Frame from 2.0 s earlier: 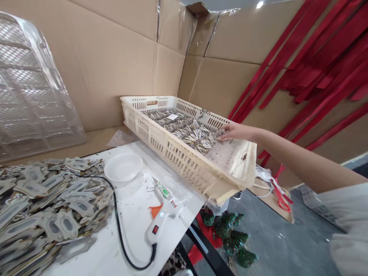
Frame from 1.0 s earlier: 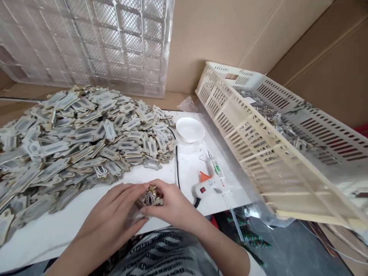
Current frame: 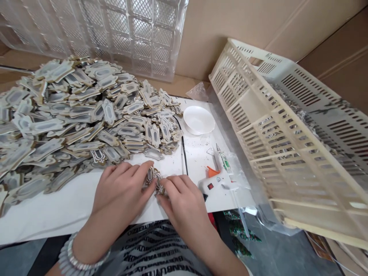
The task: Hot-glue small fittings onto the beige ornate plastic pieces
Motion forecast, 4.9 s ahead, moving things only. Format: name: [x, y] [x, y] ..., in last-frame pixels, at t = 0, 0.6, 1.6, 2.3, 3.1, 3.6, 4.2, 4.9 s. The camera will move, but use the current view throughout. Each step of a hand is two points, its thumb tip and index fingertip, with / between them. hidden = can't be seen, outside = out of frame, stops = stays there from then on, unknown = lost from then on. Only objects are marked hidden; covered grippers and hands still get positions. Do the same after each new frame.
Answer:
beige ornate plastic frame: hidden hidden [136, 193] [141, 181] [140, 172] [142, 172] [140, 186] [134, 195]
beige ornate plastic frame: [151, 176] [159, 167] [152, 174] [152, 174] [152, 174] [152, 176] [150, 187] [146, 192]
beige ornate plastic frame: [160, 188] hidden [164, 171] [164, 171] [164, 171] [163, 173] [162, 193] [156, 191]
beige ornate plastic frame: hidden hidden [169, 203] [175, 183] [179, 170] [175, 168] [172, 185] [165, 182]
left hand: [150, 174]/[151, 165] [152, 167]/[154, 147] [98, 219]/[113, 199] [125, 185]/[138, 185] [145, 191]/[148, 179] [154, 193]/[150, 178] [148, 210]/[148, 193] [134, 212]/[136, 185]
right hand: [161, 191]/[157, 184] [165, 179]/[164, 184] [167, 203]/[167, 195] [179, 184]/[170, 183] [168, 189]/[172, 173] [158, 188]/[163, 175] [161, 211]/[160, 197] [158, 208]/[155, 196]

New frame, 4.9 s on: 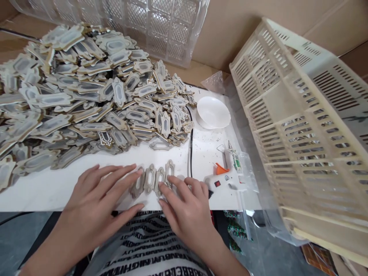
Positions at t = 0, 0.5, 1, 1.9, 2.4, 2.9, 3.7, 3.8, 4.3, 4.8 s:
beige ornate plastic frame: [170, 172] [166, 180] stops
stack of small translucent plastic inserts: hidden hidden hidden hidden hidden [109, 166] [103, 152] [122, 155] [144, 163] [146, 184]
left hand: [136, 199]/[141, 172] [135, 191]/[140, 166] [60, 189]/[62, 173] [93, 184]/[89, 169] [108, 169]/[109, 164] [106, 165]/[110, 172] [112, 153]/[99, 150] [129, 156]/[116, 153] [152, 162]/[140, 156] [152, 183]/[142, 177]
right hand: [161, 197]/[159, 186] [166, 204]/[163, 188] [181, 194]/[177, 185] [176, 195]/[174, 183] [175, 196]/[173, 185] [178, 196]/[175, 185] [174, 193]/[168, 184] [163, 195]/[159, 180] [143, 174]/[148, 170] [142, 203]/[149, 177]

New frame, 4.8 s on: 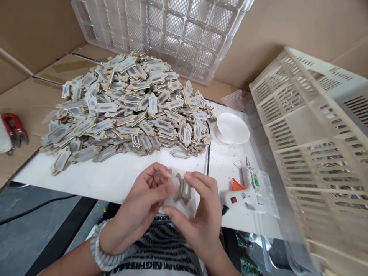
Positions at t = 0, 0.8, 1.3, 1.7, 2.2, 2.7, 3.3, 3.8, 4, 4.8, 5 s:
stack of small translucent plastic inserts: [173, 184] [175, 212] [182, 202] [181, 203] [182, 199] [190, 201] [156, 207] [131, 194] [131, 193] [148, 199] [141, 197]
left hand: [181, 183]/[167, 178] [178, 211]/[172, 212] [182, 197]/[186, 188] [184, 195]/[190, 189] [190, 187]/[196, 185] [187, 198]/[182, 218] [152, 209]/[158, 218] [128, 194]/[129, 202] [130, 194]/[130, 201] [148, 200]/[150, 209] [142, 197]/[143, 206]
right hand: [167, 201]/[178, 178] [173, 218]/[169, 198] [180, 206]/[178, 193] [182, 207]/[178, 199] [186, 199]/[181, 198] [194, 199]/[186, 201] [159, 202]/[162, 203] [157, 177]/[154, 180] [157, 178]/[152, 180] [168, 184]/[164, 190] [177, 177]/[174, 184]

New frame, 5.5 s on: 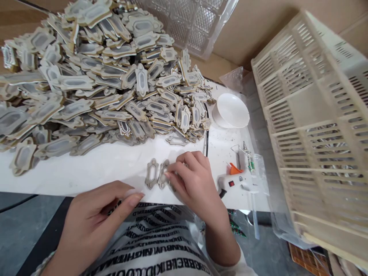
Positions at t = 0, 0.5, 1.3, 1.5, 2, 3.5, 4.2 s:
stack of small translucent plastic inserts: [136, 192] [152, 198] [147, 196] [147, 196] [170, 200] hidden hidden
left hand: [139, 192]/[139, 202] [156, 200]/[155, 212] [147, 193]/[150, 207] [148, 192]/[151, 206] [171, 196]/[165, 214] [118, 177]/[101, 155] [144, 163]/[145, 151]
right hand: [167, 170]/[167, 172] [159, 197]/[157, 197] [180, 171]/[180, 175] [178, 171]/[179, 170] [165, 202]/[168, 203] [202, 166]/[199, 170] [202, 172]/[197, 176]

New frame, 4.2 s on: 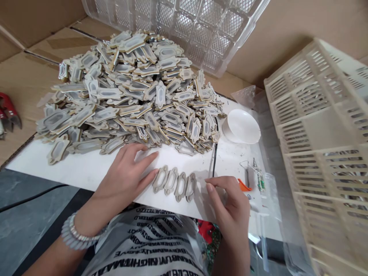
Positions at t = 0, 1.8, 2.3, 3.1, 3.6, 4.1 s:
left hand: [154, 166]/[156, 155] [158, 162]/[149, 168] [141, 143]/[156, 135] [146, 135]/[157, 128] [144, 110]/[156, 104] [148, 80]/[143, 77]

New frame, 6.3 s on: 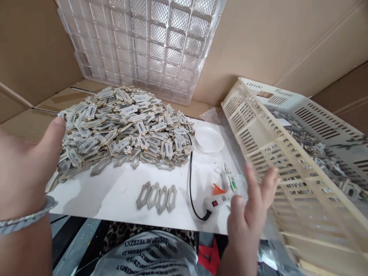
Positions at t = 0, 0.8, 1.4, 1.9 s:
white hot glue gun: [226, 195] [226, 195] [227, 193] [255, 195]

